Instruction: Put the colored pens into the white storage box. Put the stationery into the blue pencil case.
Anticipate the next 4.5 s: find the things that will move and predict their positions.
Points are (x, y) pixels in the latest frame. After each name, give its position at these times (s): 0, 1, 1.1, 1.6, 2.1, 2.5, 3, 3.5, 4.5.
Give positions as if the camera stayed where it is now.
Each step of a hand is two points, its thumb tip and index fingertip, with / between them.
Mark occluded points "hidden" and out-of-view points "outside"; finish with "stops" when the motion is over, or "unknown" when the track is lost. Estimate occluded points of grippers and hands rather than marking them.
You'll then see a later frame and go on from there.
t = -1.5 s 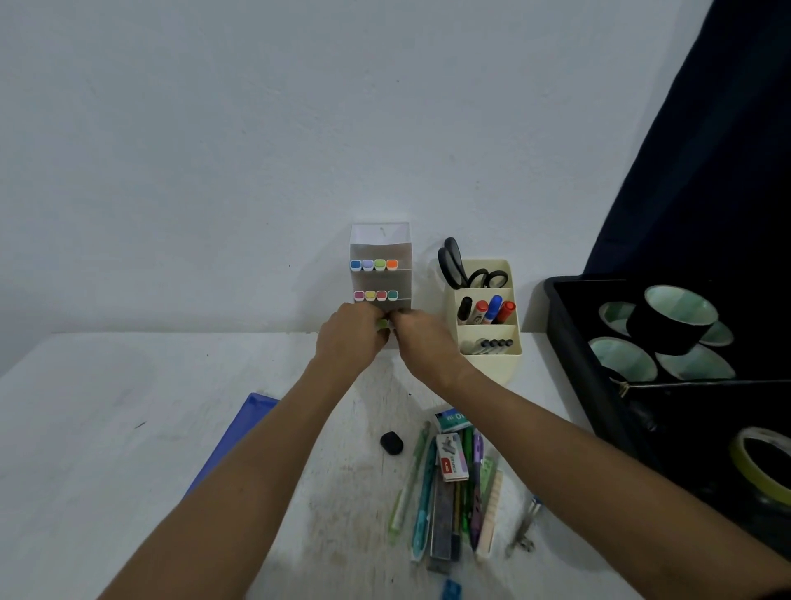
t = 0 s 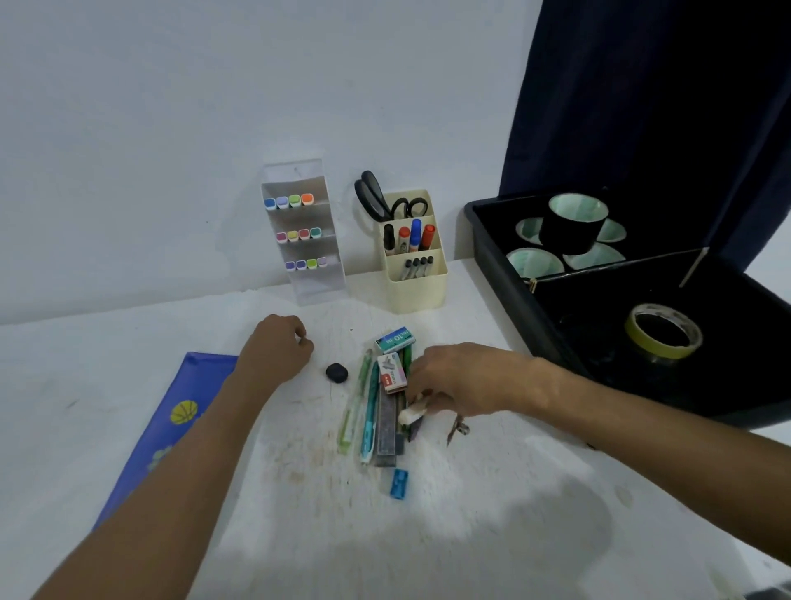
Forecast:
cream marker: (414, 412) (338, 266) (335, 263) stops
blue pencil case: (167, 430) (167, 430) (167, 430) (167, 430) (167, 430) (167, 430) (157, 471) (326, 393) (527, 371)
purple pen: (422, 395) (422, 395) (422, 395) (422, 395) (422, 395) (422, 395) (422, 395) (422, 395) (419, 435)
left hand: (303, 338)/(300, 334) (295, 332)/(291, 340) (294, 331)/(289, 343) (295, 331)/(290, 340) (297, 331)/(291, 327) (234, 326)/(237, 319) (198, 443)/(165, 423) (323, 368)/(306, 340) (425, 364)/(408, 342)
right hand: (425, 410)/(404, 398) (335, 261)/(333, 258) (331, 255)/(331, 256) (333, 259)/(335, 254) (327, 268)/(329, 258) (269, 357)/(278, 352) (222, 436)/(207, 424) (337, 351)/(317, 325) (473, 331)/(459, 329)

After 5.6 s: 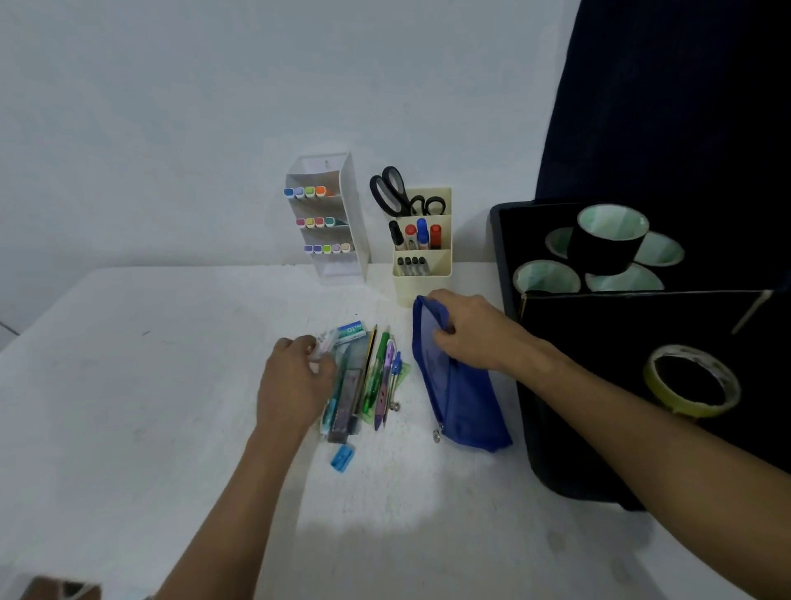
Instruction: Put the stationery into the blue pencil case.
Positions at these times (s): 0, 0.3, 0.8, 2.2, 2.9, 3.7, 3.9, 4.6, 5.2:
blue pencil case: (457, 379) (454, 375) (452, 373) (443, 361) (433, 359) (430, 354) (429, 355) (432, 354) (438, 356)
small white and red box: (324, 345) (302, 345) hidden (286, 333) stops
small blue and green box: (350, 332) (350, 332) (346, 326) (268, 333) stops
gray metal ruler: (351, 385) (351, 385) (351, 385) (351, 379) (421, 350) (439, 355) stops
yellow and black pencil: (365, 375) (365, 375) (365, 375) (365, 375) (365, 375) (365, 375) (365, 375) (373, 325) (426, 346)
left hand: (323, 353)/(316, 347) (302, 354)/(290, 350) (344, 330)/(342, 317) (372, 364)/(350, 364) (407, 335)/(410, 352) (345, 363)/(344, 359) (358, 359)/(351, 350) (369, 302)/(374, 315) (422, 321)/(423, 341)
right hand: (435, 329)/(426, 310) (434, 326)/(427, 313) (431, 321)/(425, 304) (436, 313)/(430, 304) (439, 306)/(428, 294) (445, 306)/(432, 296) (448, 304)/(434, 297) (449, 300)/(439, 285) (451, 301)/(438, 293)

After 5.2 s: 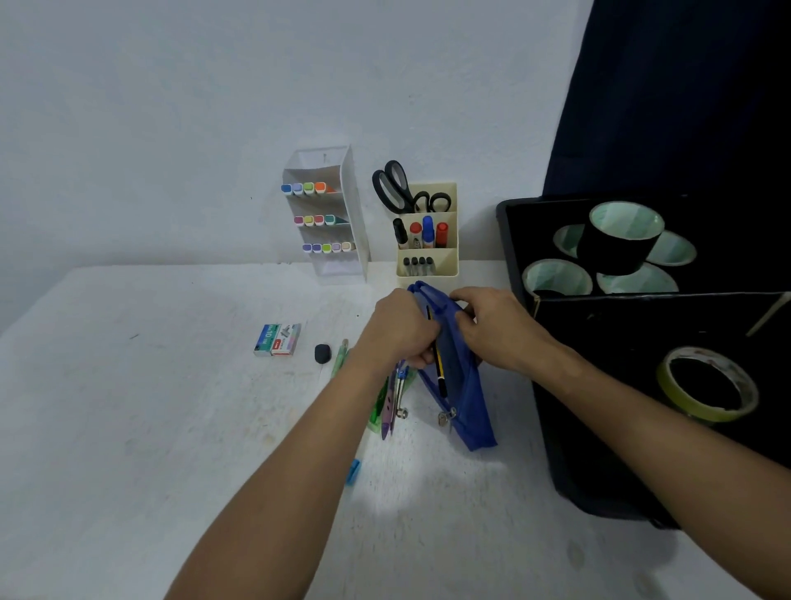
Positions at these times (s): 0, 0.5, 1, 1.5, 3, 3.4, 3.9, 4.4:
yellow and black pencil: (436, 353) (453, 350) stops
dark green pen: (381, 398) (381, 398) (381, 382) (431, 358) (435, 374) stops
purple pen: (389, 403) (389, 403) (389, 403) (389, 403) (386, 333) (440, 345) stops
light green pen: (340, 359) (340, 359) (340, 359) (340, 359) (340, 359) (340, 359) (333, 377) (326, 395)
left hand: (429, 325)/(431, 346) (381, 344)/(374, 350) (388, 370)/(376, 374) (426, 344)/(415, 360) (390, 315)/(386, 335) (437, 330)/(433, 357) (392, 328)/(398, 329) (338, 380)/(331, 384)
right hand: (460, 304)/(445, 296) (460, 309)/(451, 307) (453, 308)/(441, 305) (457, 308)/(452, 317) (460, 307)/(451, 292) (461, 303)/(455, 309) (450, 308)/(448, 308) (446, 310)/(442, 311)

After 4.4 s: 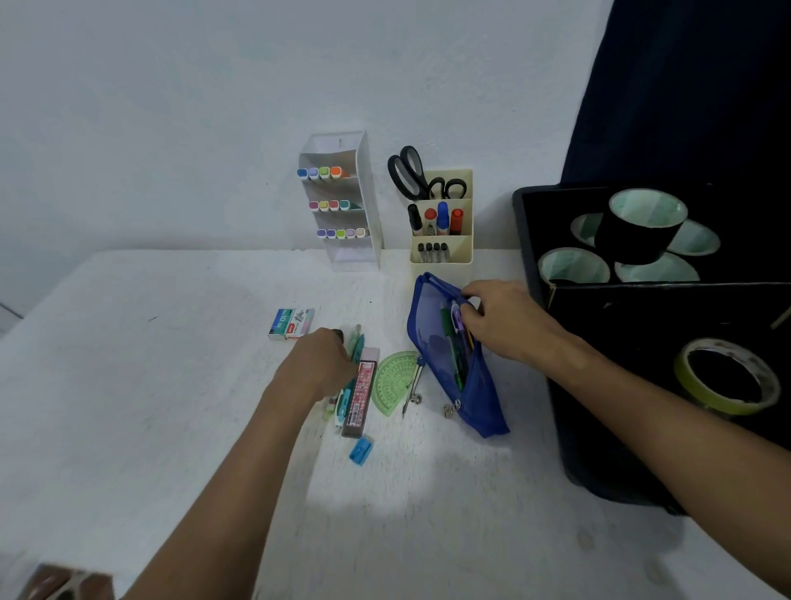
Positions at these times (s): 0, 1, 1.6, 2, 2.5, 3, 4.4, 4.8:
light green pen: (340, 377) (442, 353) stops
teal pen: (350, 380) (350, 380) (350, 380) (340, 385) (365, 361) (444, 348) (445, 359) (445, 359)
flat refill case with pink label: (360, 395) (360, 395) (360, 395) (360, 395) (360, 395) hidden (360, 396) (422, 347)
left hand: (351, 364)/(344, 368) (444, 324)/(433, 343) (383, 336)/(380, 332) (346, 373)/(341, 361) (377, 351)/(369, 350) (444, 329)/(438, 339) (385, 383)/(353, 370) (426, 317)/(427, 334)
right hand: (460, 296)/(456, 297) (466, 294)/(464, 306) (457, 296)/(459, 303) (456, 295)/(458, 303) (460, 294)/(460, 305) (462, 295)/(463, 310) (457, 299)/(461, 317) (465, 298)/(466, 318)

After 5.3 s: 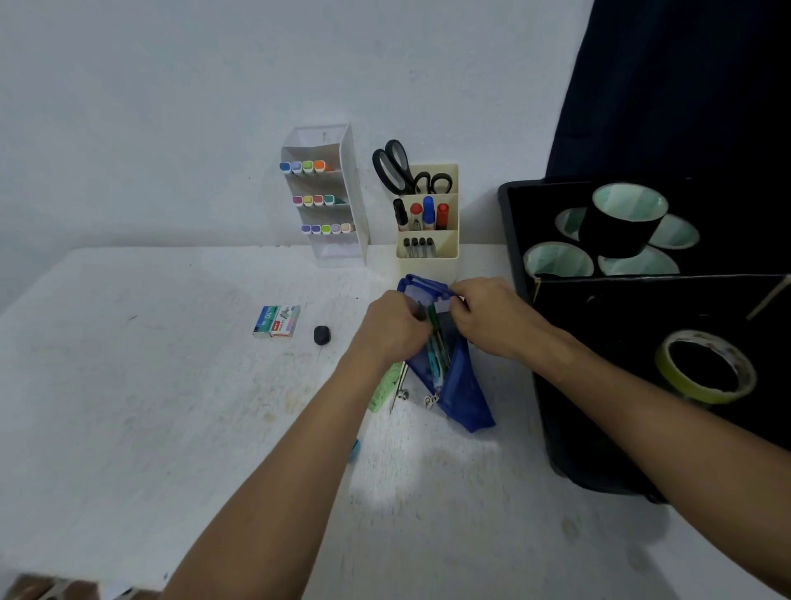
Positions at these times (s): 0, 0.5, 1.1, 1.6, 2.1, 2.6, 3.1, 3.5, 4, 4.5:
green protractor: (384, 388) (381, 378) (377, 366) (381, 359) (335, 323) (439, 330) (436, 330) (435, 338) stops
drawing compass with blue top: (399, 385) (399, 385) (399, 385) (399, 385) (399, 385) (399, 385) (399, 385) (399, 385) (368, 363) (406, 316)
left hand: (420, 323)/(415, 340) (391, 374)/(368, 346) (389, 375)/(357, 351) (383, 371)/(365, 367) (314, 330)/(306, 340) (421, 329)/(424, 333) (430, 321)/(425, 340) (346, 333)/(339, 324) (374, 358)/(359, 364) (409, 324)/(405, 342)

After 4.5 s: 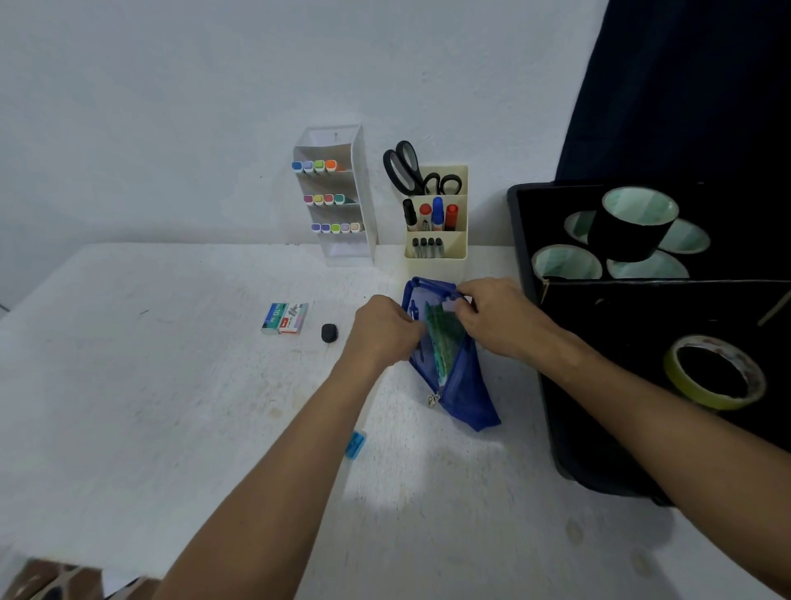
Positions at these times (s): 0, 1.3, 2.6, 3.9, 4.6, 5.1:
blue pencil case: (450, 355) (445, 356) (444, 357) (446, 357) (449, 356) (438, 369)
drawing compass with blue top: (414, 315) (424, 343) (424, 343) (424, 343) hidden hidden
small black eraser: (329, 333) (334, 329) (423, 315) (423, 315) hidden hidden
left hand: (416, 324)/(412, 342) (334, 328)/(328, 322) (373, 436)/(359, 415) (407, 335)/(401, 342) (413, 306)/(418, 306) (427, 326)/(395, 291)
right hand: (457, 293)/(456, 305) (450, 297)/(453, 310) (445, 300)/(450, 312) (454, 296)/(455, 314) (446, 301)/(435, 304) (443, 317)/(432, 313)

